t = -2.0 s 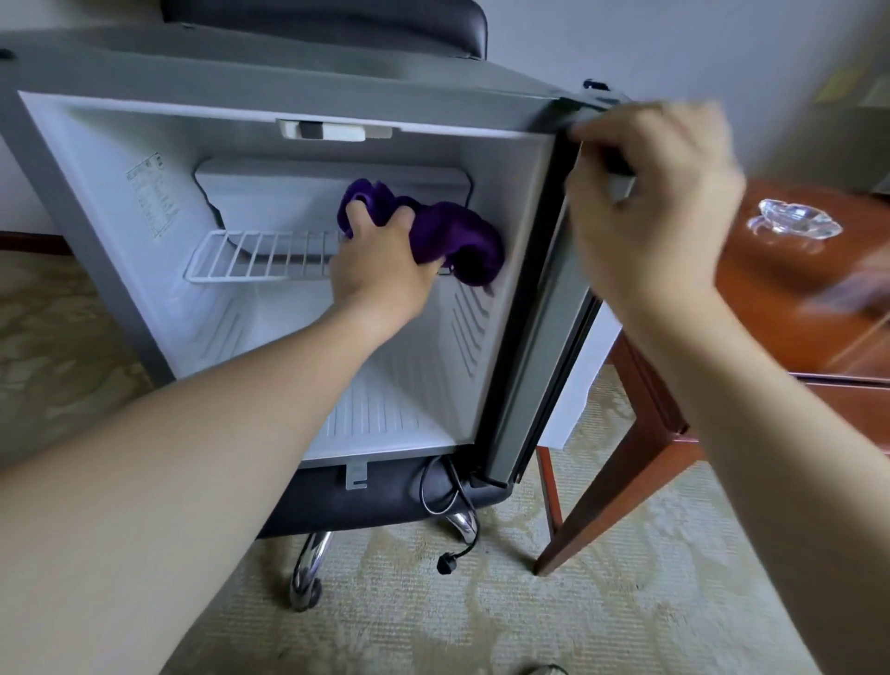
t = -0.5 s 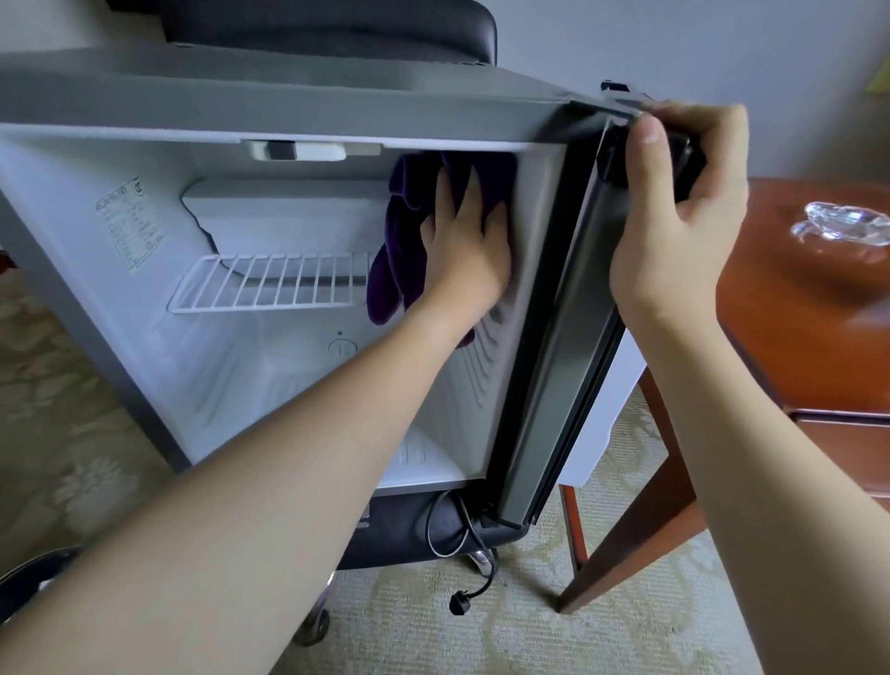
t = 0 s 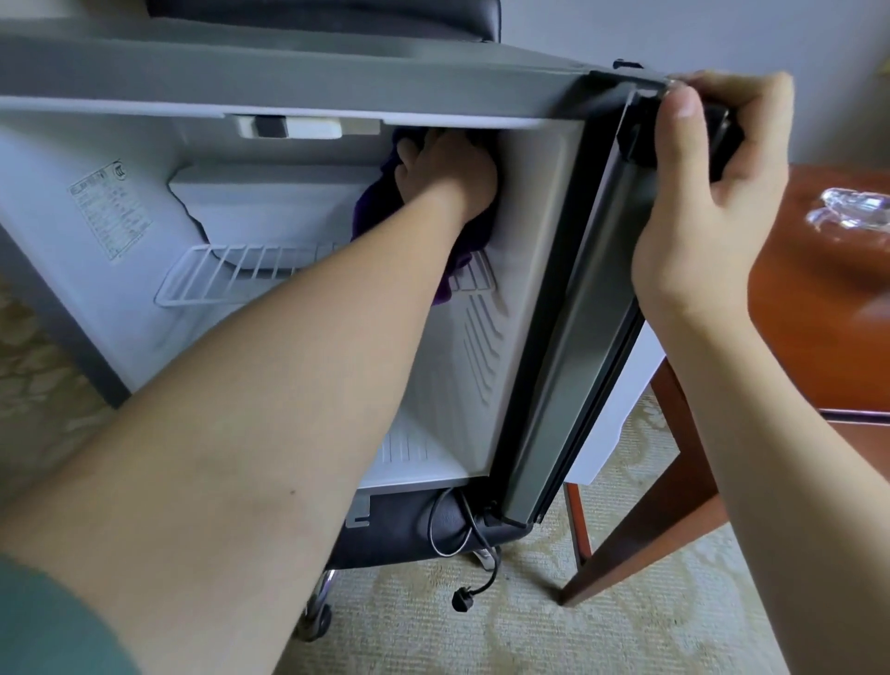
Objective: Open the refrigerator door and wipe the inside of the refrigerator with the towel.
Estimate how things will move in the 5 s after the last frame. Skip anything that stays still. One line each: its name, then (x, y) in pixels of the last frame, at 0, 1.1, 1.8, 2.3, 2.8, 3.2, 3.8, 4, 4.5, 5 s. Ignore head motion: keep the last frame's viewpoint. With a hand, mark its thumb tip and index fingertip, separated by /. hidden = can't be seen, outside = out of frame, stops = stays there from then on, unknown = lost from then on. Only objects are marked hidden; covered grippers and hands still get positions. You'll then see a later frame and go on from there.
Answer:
purple towel: (410, 216) (449, 297) (443, 284) (443, 264) (429, 276) (428, 285) (434, 296) (449, 291) (451, 287) (456, 330)
left hand: (463, 150)/(455, 143) (489, 230)/(482, 215) (473, 183)/(470, 167) (447, 145)/(447, 152) (476, 172)/(488, 162) (491, 230)/(495, 216) (477, 203)/(477, 190) (469, 148)/(457, 143) (446, 152)/(441, 140) (467, 227)/(487, 230)
right hand: (683, 99)/(685, 103) (674, 111)/(681, 113) (677, 112)/(682, 113) (672, 113)/(677, 114) (679, 116)/(683, 117) (677, 116)/(681, 117) (681, 118)/(684, 120) (676, 119)/(679, 119) (677, 120)/(681, 113) (654, 137)/(728, 78)

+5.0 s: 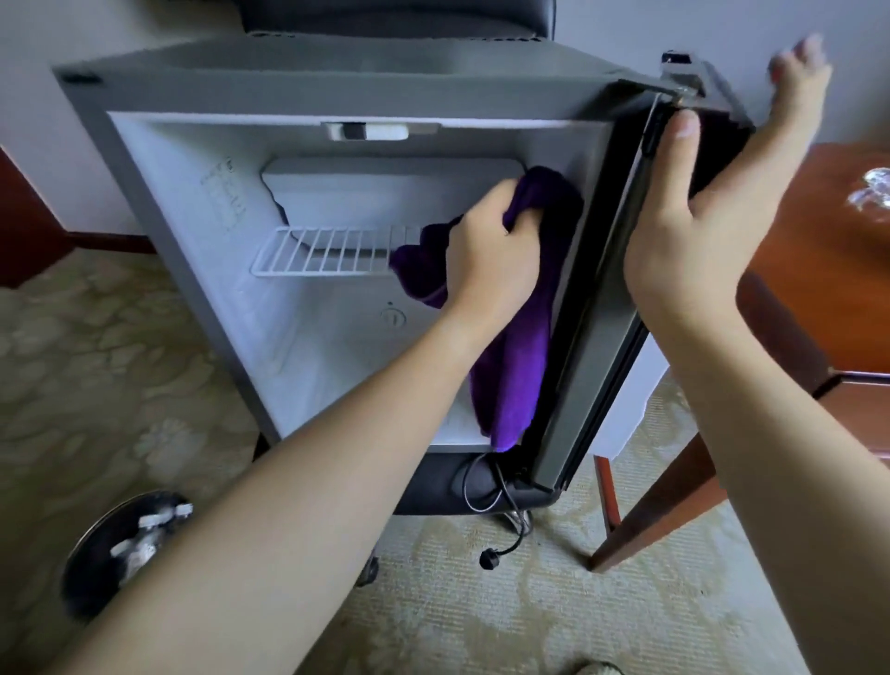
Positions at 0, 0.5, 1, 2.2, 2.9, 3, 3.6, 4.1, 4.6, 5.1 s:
purple towel: (512, 299) (463, 290) (438, 274) (298, 228) (325, 223) (320, 223) (281, 227) (241, 236) (290, 251) (287, 236)
left hand: (524, 211)/(541, 213) (449, 203)/(466, 193) (346, 290)/(351, 268) (325, 315)/(328, 279) (300, 314)/(329, 276) (306, 320)/(330, 279) (299, 334)/(332, 307) (319, 347)/(327, 319) (311, 333)/(331, 321) (309, 329)/(331, 303)
right hand: (687, 135)/(752, 85) (446, 267)/(499, 197) (455, 236)/(499, 195) (262, 176)/(254, 125) (290, 130)/(293, 124) (283, 133)/(285, 131) (260, 179)/(252, 130) (242, 238)/(234, 209) (269, 230)/(264, 204) (283, 200)/(281, 176)

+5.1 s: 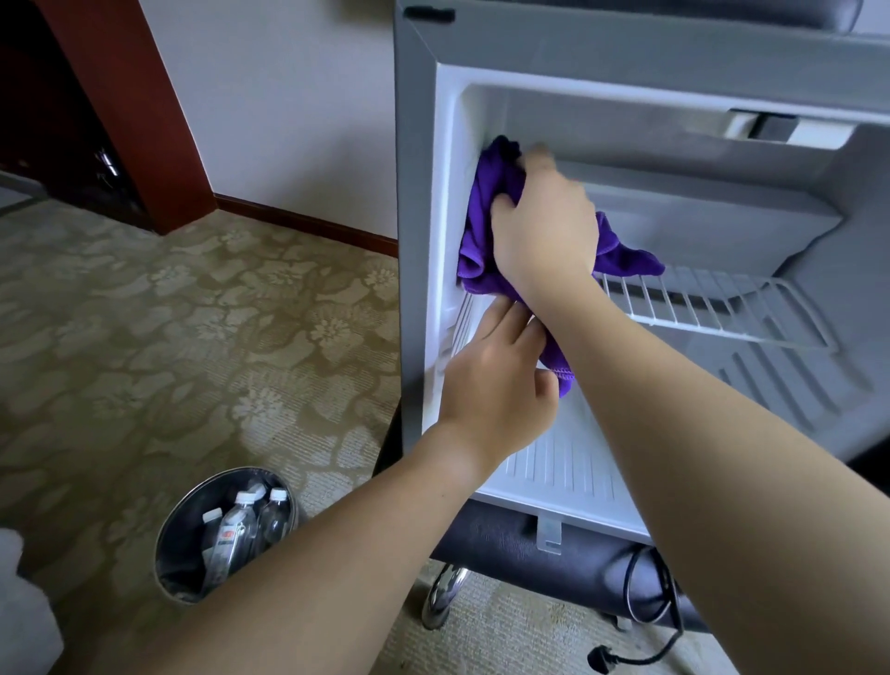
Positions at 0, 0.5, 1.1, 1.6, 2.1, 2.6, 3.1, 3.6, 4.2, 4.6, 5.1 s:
purple towel: (508, 244) (522, 223) (511, 224) (534, 229) (609, 246) (733, 269) (682, 269) (525, 228) (529, 269) (529, 278) (504, 239)
left hand: (525, 364)/(546, 335) (529, 372)/(562, 315) (527, 379)/(550, 337) (534, 367)/(563, 314) (521, 364)/(559, 312) (517, 359)/(555, 306) (536, 364)/(555, 311) (538, 366)/(560, 325) (539, 394)/(554, 357) (544, 426)/(546, 400) (603, 381)/(546, 328)
right hand: (522, 200)/(522, 171) (548, 119)/(550, 121) (500, 171)/(503, 122) (539, 141)/(546, 97) (681, 144)/(668, 145) (860, 152)/(856, 145) (714, 148)/(716, 172) (517, 140)/(521, 118) (510, 242)/(546, 241) (521, 277)/(556, 281) (530, 239)/(543, 154)

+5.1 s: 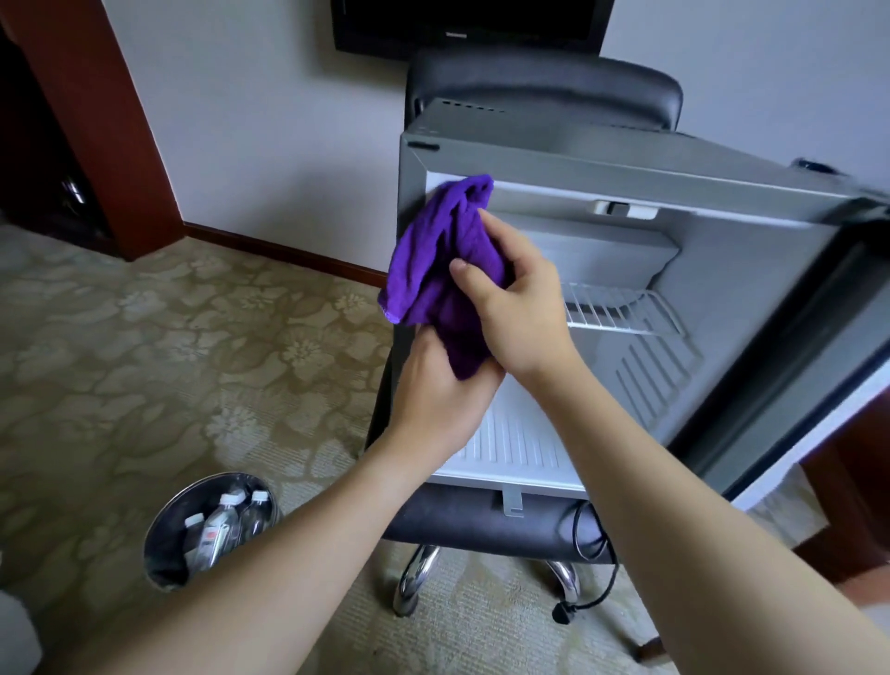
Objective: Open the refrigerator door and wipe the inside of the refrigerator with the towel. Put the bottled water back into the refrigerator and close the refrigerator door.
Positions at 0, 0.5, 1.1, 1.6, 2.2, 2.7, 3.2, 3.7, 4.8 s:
purple towel: (445, 267) (508, 292) outside outside outside outside outside outside outside
left hand: (506, 352)/(475, 324) (536, 359)/(516, 318) outside outside outside outside outside outside outside
right hand: (458, 268)/(467, 218) (560, 265)/(566, 211) outside outside outside outside outside outside outside

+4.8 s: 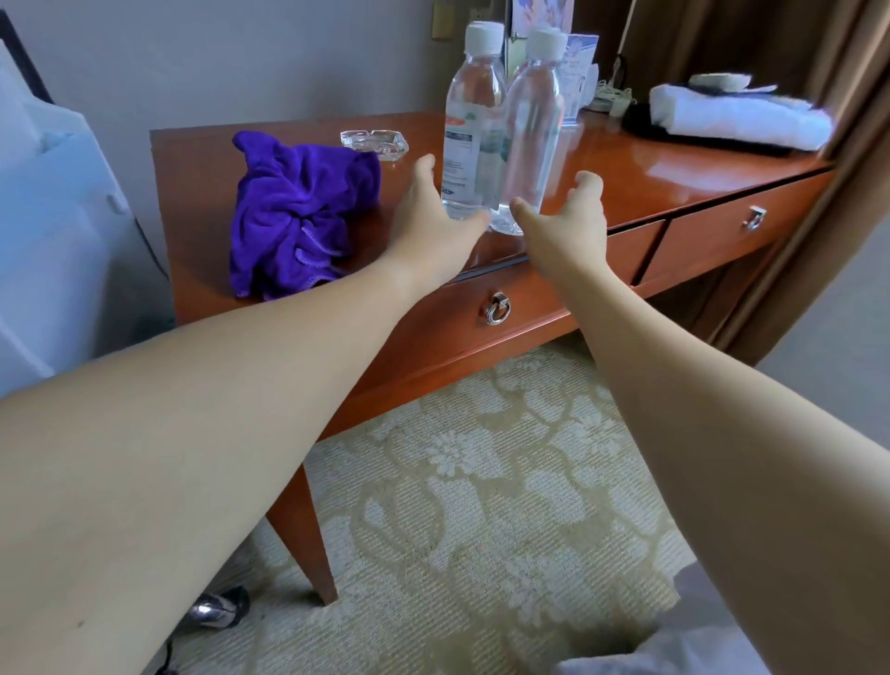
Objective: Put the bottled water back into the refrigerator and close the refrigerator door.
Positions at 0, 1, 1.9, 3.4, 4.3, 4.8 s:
clear water bottle with orange-marked label: (473, 125) (402, 177) hidden outside outside outside
clear water bottle with white cap: (530, 135) (506, 148) hidden outside outside outside
left hand: (485, 212)/(433, 157) (443, 242)/(396, 211) unknown
right hand: (515, 197)/(579, 173) (467, 226)/(519, 193) unknown

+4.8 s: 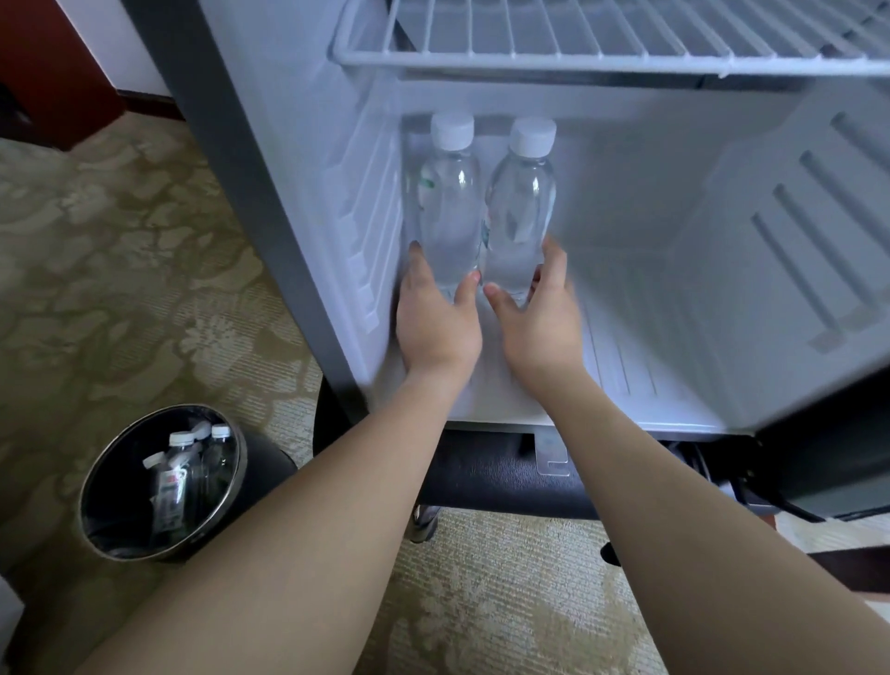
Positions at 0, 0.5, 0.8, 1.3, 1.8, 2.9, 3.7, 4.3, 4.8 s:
clear water bottle with orange-marked label: (449, 209) (440, 188) (436, 191) (447, 191) (447, 191) hidden hidden hidden hidden
clear water bottle with white cap: (519, 213) (507, 192) (502, 196) (513, 200) (513, 200) hidden hidden hidden hidden
left hand: (469, 268)/(422, 242) (461, 249)/(414, 231) (459, 252)/(410, 236) (494, 276)/(439, 259) outside/(847, 178) unknown
right hand: (494, 283)/(541, 233) (486, 262)/(535, 211) (480, 261)/(536, 203) (531, 295)/(604, 253) outside unknown

